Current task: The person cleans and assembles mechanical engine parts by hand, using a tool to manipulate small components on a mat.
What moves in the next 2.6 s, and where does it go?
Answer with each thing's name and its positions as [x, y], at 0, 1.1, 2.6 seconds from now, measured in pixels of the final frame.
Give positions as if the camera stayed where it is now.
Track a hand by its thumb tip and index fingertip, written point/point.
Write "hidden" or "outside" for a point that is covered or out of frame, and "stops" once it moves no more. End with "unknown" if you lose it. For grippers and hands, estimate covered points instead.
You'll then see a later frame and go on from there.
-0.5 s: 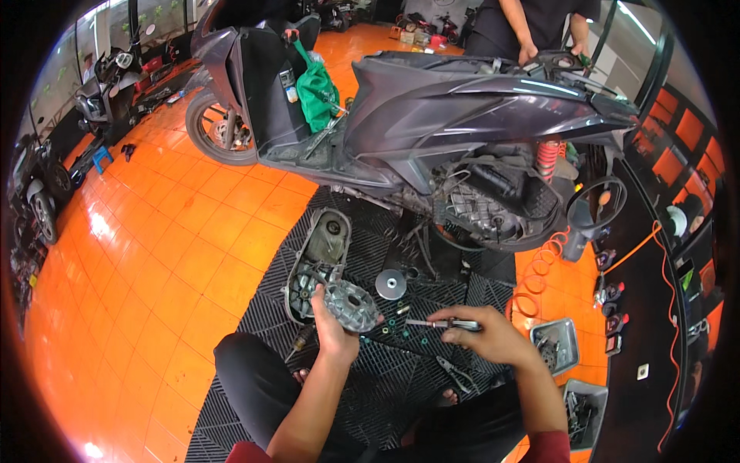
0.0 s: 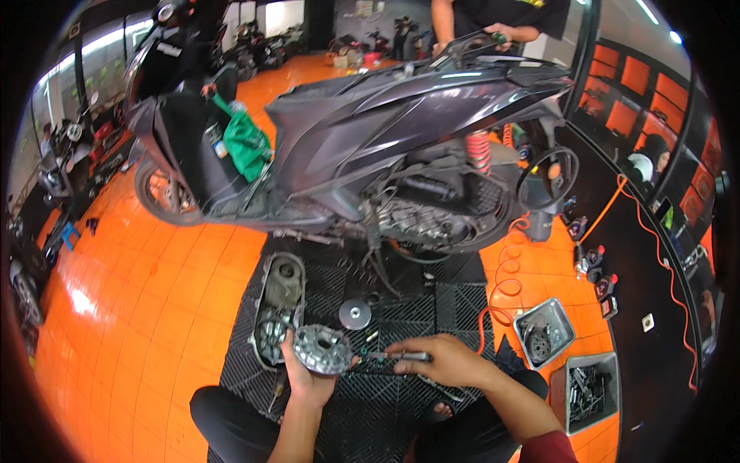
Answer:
round silver variator pulley: [323, 350] [375, 360] [363, 343]
metal air blow gun: [407, 357] [426, 350] [435, 362]
left hand: [288, 333]/[325, 328] [389, 382]/[361, 332] [377, 375]/[328, 318]
right hand: [398, 375]/[387, 357] [415, 358]/[407, 338] [423, 378]/[417, 355]

